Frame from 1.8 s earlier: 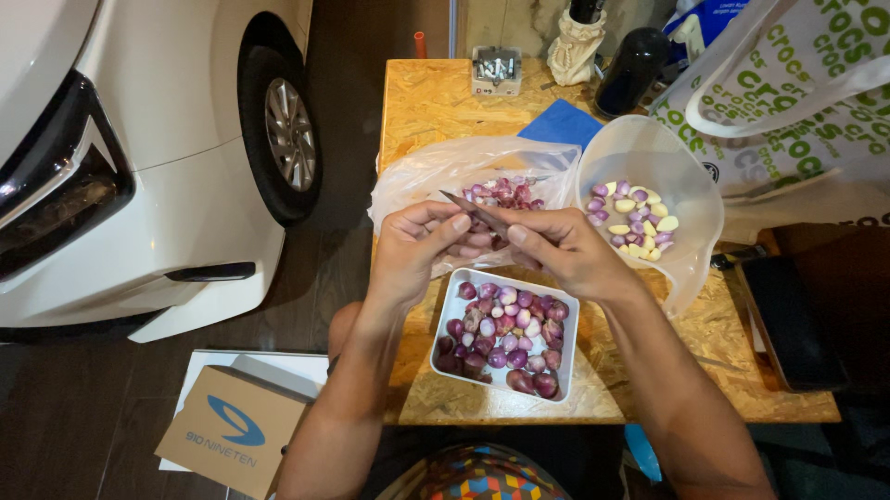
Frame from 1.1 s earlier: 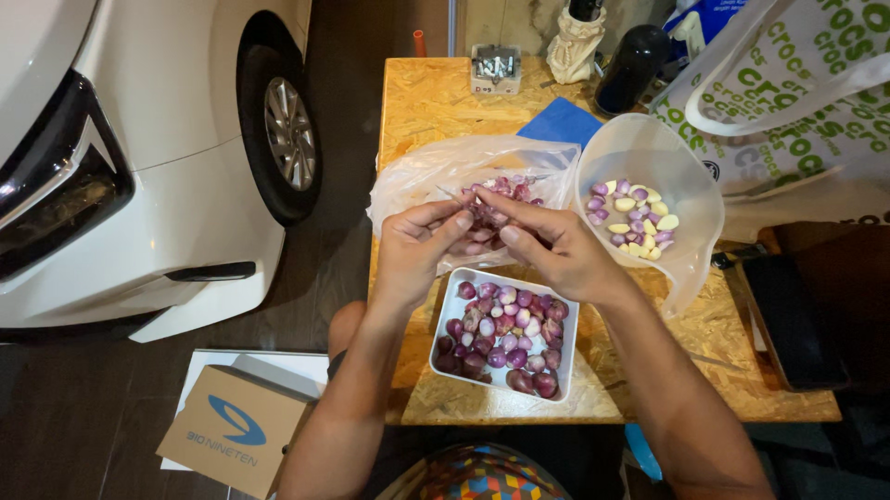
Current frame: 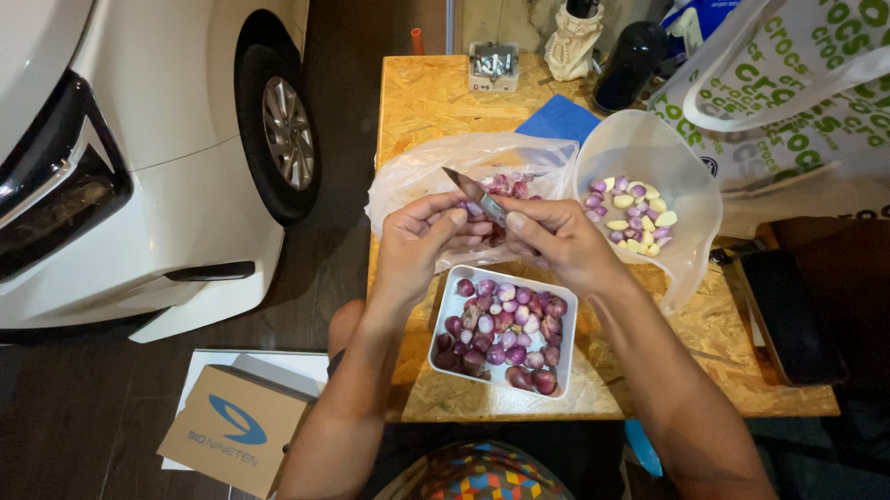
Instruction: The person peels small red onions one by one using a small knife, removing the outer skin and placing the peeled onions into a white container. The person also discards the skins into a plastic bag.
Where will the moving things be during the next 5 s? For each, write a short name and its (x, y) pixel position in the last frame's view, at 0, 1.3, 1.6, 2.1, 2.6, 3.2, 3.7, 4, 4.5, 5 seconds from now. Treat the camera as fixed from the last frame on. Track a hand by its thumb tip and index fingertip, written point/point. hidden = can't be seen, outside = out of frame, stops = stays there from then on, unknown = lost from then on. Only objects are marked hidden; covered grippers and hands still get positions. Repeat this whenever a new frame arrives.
small kitchen knife: (487, 203) (520, 174) (519, 182) (558, 162) (521, 196) (516, 190) (502, 197) (515, 183) (495, 171) (454, 215)
small red onion: hidden hidden hidden (498, 271) (470, 230) (471, 211) (478, 220) (465, 214) (449, 202) (448, 198)
left hand: (459, 214)/(470, 199) (478, 299)/(482, 292) (488, 300)/(490, 287) (488, 290)/(504, 264) (475, 246)/(468, 219) (467, 227)/(464, 202) (477, 235)/(467, 213) (452, 218)/(459, 195) (437, 209)/(446, 188) (433, 210)/(447, 183)
right hand: (509, 219)/(486, 201) (518, 190)/(537, 191) (517, 195)/(531, 192) (555, 199)/(527, 196) (497, 228)/(491, 217) (489, 215)/(480, 198) (488, 216)/(487, 197) (491, 212)/(487, 192) (503, 193)/(504, 167) (474, 231)/(455, 182)

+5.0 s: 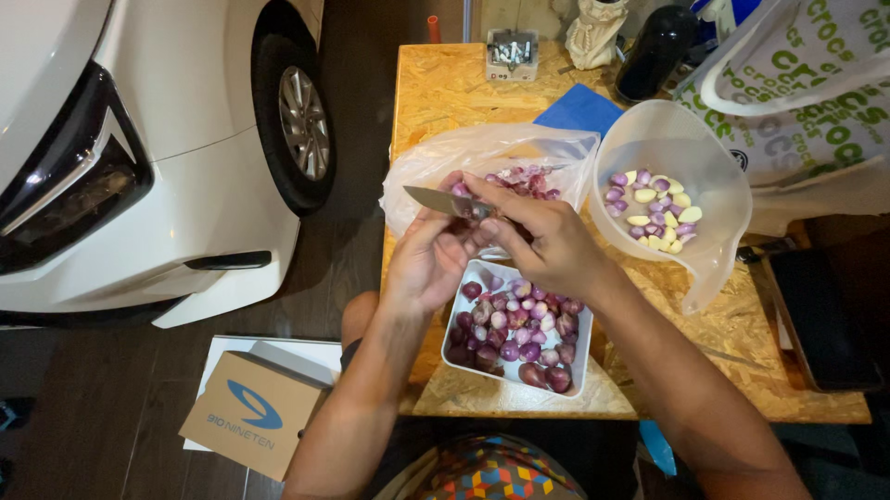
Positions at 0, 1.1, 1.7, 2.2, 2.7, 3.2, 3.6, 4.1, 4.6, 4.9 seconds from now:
small kitchen knife: (466, 208) (495, 183) (530, 166) (520, 170) (524, 175) (505, 190) (489, 191) (486, 197) (504, 188) (496, 189)
small red onion: (460, 190) (469, 195) (469, 206) hidden hidden hidden hidden hidden hidden hidden
small dark red onion: (471, 290) (471, 290) (471, 290) (471, 290) (493, 278) (470, 180) (474, 179) (477, 189) (481, 189) (471, 189)
left hand: (445, 203)/(460, 176) (464, 210)/(466, 184) (452, 211)/(472, 195) (501, 294)/(516, 273) (491, 285)/(506, 267) (458, 183)/(478, 167) (468, 188)/(480, 167) (473, 200)/(479, 181) (474, 205)/(483, 183) (453, 195)/(468, 175)
right hand: (486, 225)/(467, 174) (521, 193)/(492, 185) (529, 186)/(537, 180) (528, 188)/(538, 173) (535, 194)/(539, 174) (521, 209)/(518, 162) (503, 213)/(493, 163) (503, 216)/(492, 172) (512, 201)/(498, 174) (522, 201)/(494, 187)

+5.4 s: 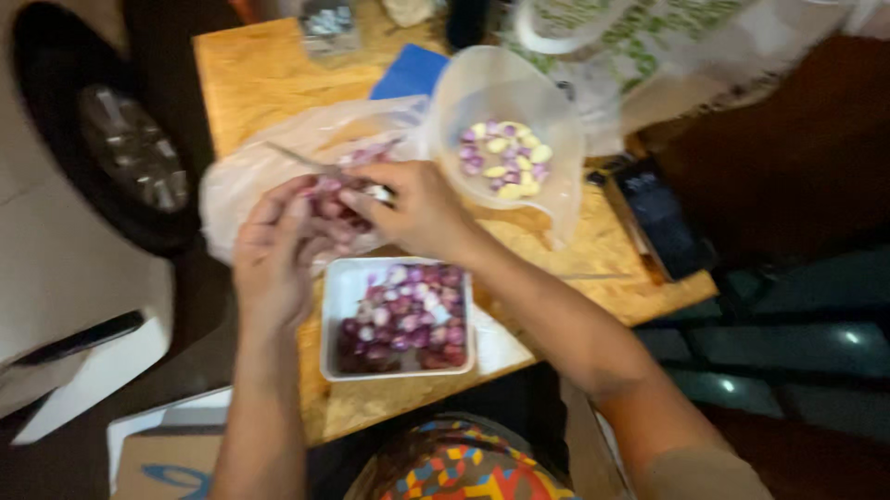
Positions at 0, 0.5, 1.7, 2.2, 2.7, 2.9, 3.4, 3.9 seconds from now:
small kitchen knife: (334, 172) (321, 184) (333, 208) (321, 207) (342, 193) (335, 198) (365, 174) (354, 178)
left hand: (302, 204)/(313, 179) (296, 189)/(316, 179) (315, 215)/(332, 205) (313, 212)/(336, 204) (305, 209)/(321, 189) (322, 211)/(326, 190) stops
right hand: (349, 199)/(342, 178) (343, 206)/(323, 159) (360, 220)/(326, 176) (350, 220)/(318, 181) (367, 203)/(342, 187) (364, 207)/(336, 189) (379, 185)/(356, 181) (359, 205)/(353, 157)

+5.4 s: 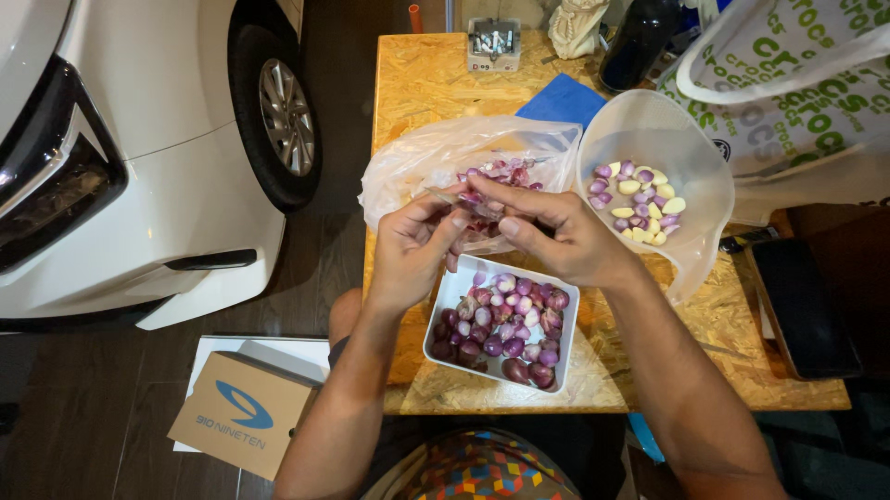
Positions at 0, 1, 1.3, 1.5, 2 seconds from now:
small kitchen knife: (487, 210) (487, 193) (490, 203) (486, 207) (469, 201)
small dark red onion: (469, 200) (453, 204) (451, 196) stops
left hand: (460, 218)/(469, 191) (449, 216)/(458, 192) (444, 208)/(452, 184) (448, 210)/(457, 187) (453, 207)/(462, 175)
right hand: (501, 226)/(480, 184) (514, 210)/(488, 189) (503, 224)/(478, 174) (496, 222)/(473, 188) (493, 217)/(478, 184)

